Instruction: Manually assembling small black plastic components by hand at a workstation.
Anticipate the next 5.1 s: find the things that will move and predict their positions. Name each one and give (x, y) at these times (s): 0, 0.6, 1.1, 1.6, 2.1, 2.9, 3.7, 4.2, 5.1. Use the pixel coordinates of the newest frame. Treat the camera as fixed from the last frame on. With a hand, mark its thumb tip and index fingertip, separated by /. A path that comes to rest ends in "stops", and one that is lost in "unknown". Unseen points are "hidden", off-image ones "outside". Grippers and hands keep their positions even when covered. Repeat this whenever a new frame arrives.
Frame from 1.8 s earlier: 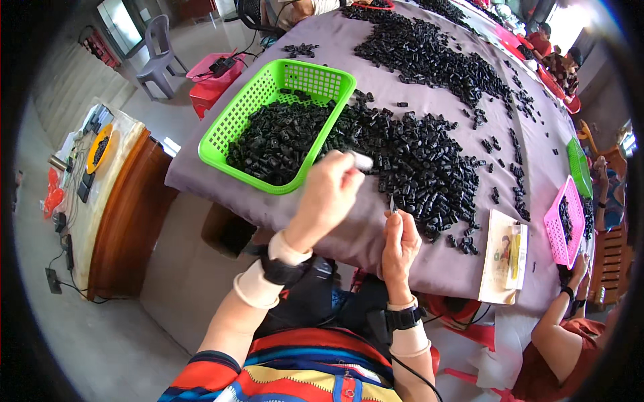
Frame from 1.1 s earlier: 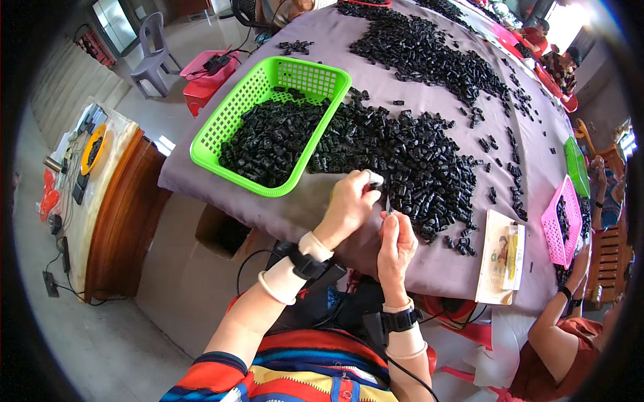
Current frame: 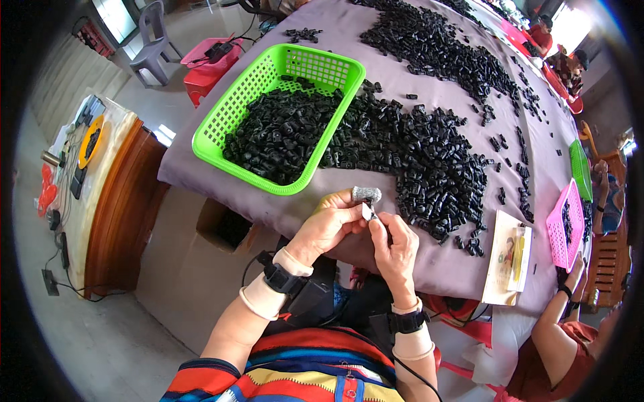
small trimming knife: (370, 214) (368, 215) (369, 214) (369, 213) (366, 215) (370, 210) (406, 206) (416, 206) (375, 212)
small black plastic part: hidden hidden hidden hidden hidden hidden hidden (402, 190) (371, 201)
left hand: (365, 204)/(376, 196) (361, 206)/(374, 199) (362, 208)/(375, 200) (364, 210)/(377, 201) (363, 208)/(375, 200) (364, 207)/(376, 199) (314, 138)/(308, 118) (401, 193)/(405, 181) (365, 203)/(376, 195)

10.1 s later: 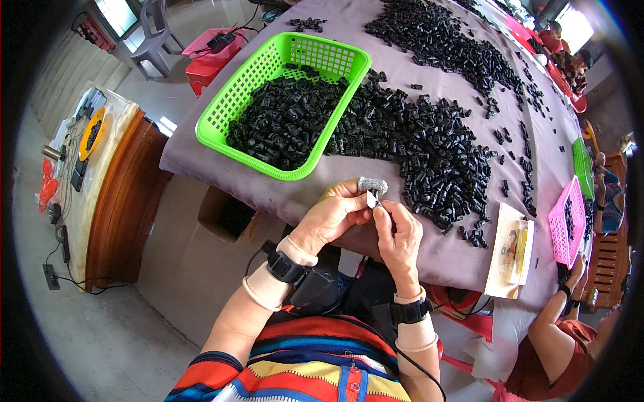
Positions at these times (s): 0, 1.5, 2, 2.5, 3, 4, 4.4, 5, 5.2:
small trimming knife: hidden (419, 195) (416, 194) (401, 196) (370, 206) (380, 201) (381, 200) (370, 205) (370, 205)
left hand: (369, 195)/(380, 188) (401, 164)/(398, 157) (402, 179)/(401, 168) (375, 192)/(382, 186) (363, 193)/(374, 186) (365, 193)/(374, 187) (364, 195)/(372, 184) (362, 190)/(371, 188) (363, 191)/(372, 190)

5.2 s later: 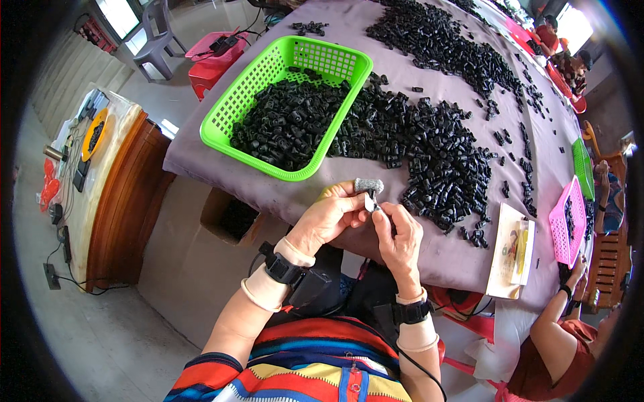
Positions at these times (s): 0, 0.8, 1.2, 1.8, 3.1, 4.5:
small trimming knife: (372, 206) (372, 202) (371, 202) (370, 205) (373, 206) (401, 198)
left hand: (366, 192)/(374, 191) (366, 195)/(377, 190) (367, 195)/(377, 191) (366, 196)/(377, 191) (368, 197)/(379, 192) (304, 116)/(302, 99)
right hand: (376, 214)/(382, 209) (375, 211)/(380, 209) (374, 211)/(379, 210) (374, 212)/(380, 211) (376, 213)/(382, 213) (402, 208)/(397, 209)

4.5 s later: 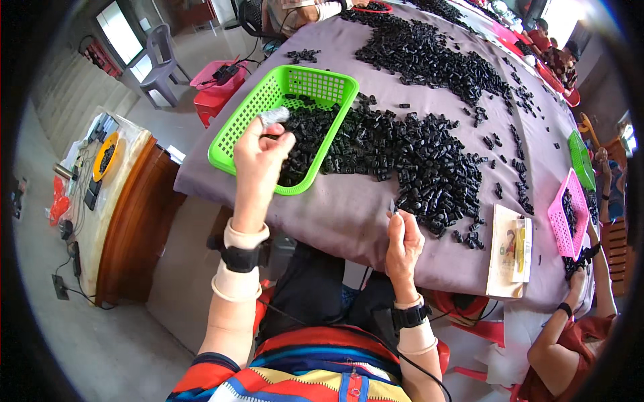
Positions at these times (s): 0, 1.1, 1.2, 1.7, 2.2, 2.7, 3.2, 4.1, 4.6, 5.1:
small trimming knife: (392, 208) (408, 210) (408, 209) (384, 210) (365, 217) stops
left hand: (296, 138)/(294, 123) (397, 213)/(400, 199) (397, 215)/(400, 201) (362, 209)/(370, 200) (357, 208)/(366, 201) stops
right hand: (394, 217)/(389, 218) (406, 219)/(397, 217) (408, 218)/(399, 216) (388, 218)/(388, 219) (369, 225)/(373, 222) (368, 223)/(373, 220) (366, 222)/(371, 219) stops

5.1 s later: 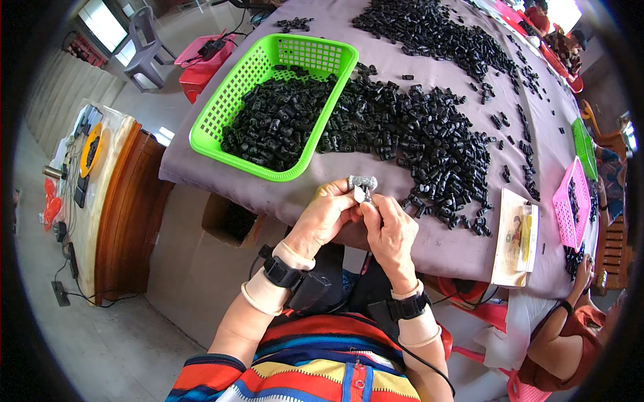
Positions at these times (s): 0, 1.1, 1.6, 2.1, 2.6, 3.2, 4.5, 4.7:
small trimming knife: (363, 197) (361, 197) (361, 197) (360, 201) (361, 201) (370, 197) (428, 202) (416, 199)
small black plastic part: hidden hidden hidden hidden hidden hidden (402, 201) (372, 186)
left hand: (357, 193)/(369, 184) (357, 192)/(369, 183) (356, 193)/(369, 184) (354, 192)/(367, 183) (353, 194)/(367, 184) (359, 191)/(370, 185) (400, 204)/(404, 189) (380, 191)/(384, 181)
right hand: (365, 206)/(372, 203) (363, 205)/(371, 202) (363, 206)/(372, 204) (362, 211)/(371, 207) (363, 209)/(371, 207) (372, 206)/(379, 204) (435, 206)/(415, 207) (420, 203)/(405, 207)

